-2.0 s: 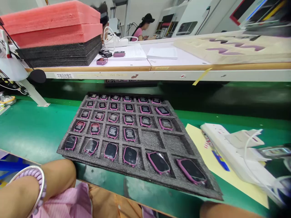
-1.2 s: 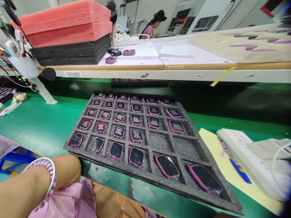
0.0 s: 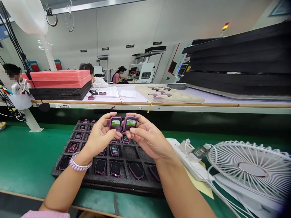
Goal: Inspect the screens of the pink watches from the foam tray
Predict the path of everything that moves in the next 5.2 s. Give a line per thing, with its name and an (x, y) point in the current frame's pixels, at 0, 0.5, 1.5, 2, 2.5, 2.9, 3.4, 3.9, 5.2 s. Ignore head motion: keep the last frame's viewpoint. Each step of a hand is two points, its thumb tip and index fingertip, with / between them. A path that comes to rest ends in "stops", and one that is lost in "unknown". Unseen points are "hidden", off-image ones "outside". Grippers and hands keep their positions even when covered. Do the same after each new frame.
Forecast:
pink smartwatch: (116, 123) (117, 125) (110, 104) (106, 98) (105, 94) (102, 90) (107, 119) (107, 127) hidden
pink smartwatch: (131, 123) (132, 124) (123, 106) (122, 99) (125, 94) (127, 89) (122, 120) (121, 128) hidden
left hand: (119, 130)/(116, 114) (117, 127)/(119, 116) (113, 113)/(111, 94) (112, 107)/(108, 88) (109, 102)/(105, 84) (106, 98)/(101, 79) (113, 127)/(108, 107) (114, 132)/(109, 118) unknown
right hand: (128, 129)/(127, 116) (127, 127)/(127, 117) (126, 101)/(120, 99) (122, 110)/(120, 92) (126, 103)/(123, 86) (127, 98)/(125, 81) (123, 133)/(119, 113) (122, 135)/(117, 121) unknown

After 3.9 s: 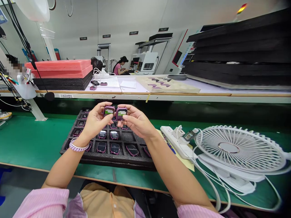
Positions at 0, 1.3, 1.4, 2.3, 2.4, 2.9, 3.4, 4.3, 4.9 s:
pink smartwatch: (109, 111) hidden hidden hidden (123, 120) (134, 130) (129, 136) stops
pink smartwatch: (121, 113) hidden hidden (148, 121) (144, 126) (144, 131) (145, 138) (145, 138) hidden
pink smartwatch: (72, 143) (72, 143) (72, 143) (72, 143) (72, 143) (72, 143) (73, 144) (75, 145) (102, 111)
pink smartwatch: (89, 146) (89, 146) (89, 146) (89, 146) hidden hidden hidden (87, 147) (111, 111)

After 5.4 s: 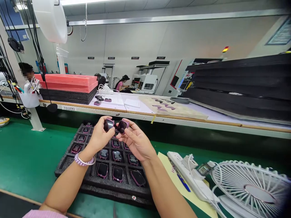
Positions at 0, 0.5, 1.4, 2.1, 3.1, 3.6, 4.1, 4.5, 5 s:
pink smartwatch: (109, 125) (109, 127) (109, 127) (109, 127) (109, 127) (108, 126) (112, 126) (115, 129) (115, 129)
pink smartwatch: (121, 127) (125, 130) (126, 131) (126, 131) (126, 132) (123, 130) (126, 129) (128, 130) (129, 130)

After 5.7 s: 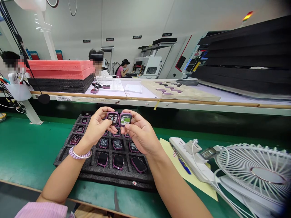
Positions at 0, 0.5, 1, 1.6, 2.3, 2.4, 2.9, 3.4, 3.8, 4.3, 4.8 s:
pink smartwatch: (113, 119) (106, 117) (105, 117) (105, 117) (105, 117) (104, 117) (104, 117) (105, 117) (108, 114) (111, 116) (112, 118)

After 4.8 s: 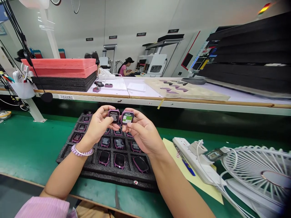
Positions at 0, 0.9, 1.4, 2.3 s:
right hand: (126, 124)/(125, 110) (129, 116)/(126, 111) (126, 119)/(127, 112) (126, 121)/(125, 111)

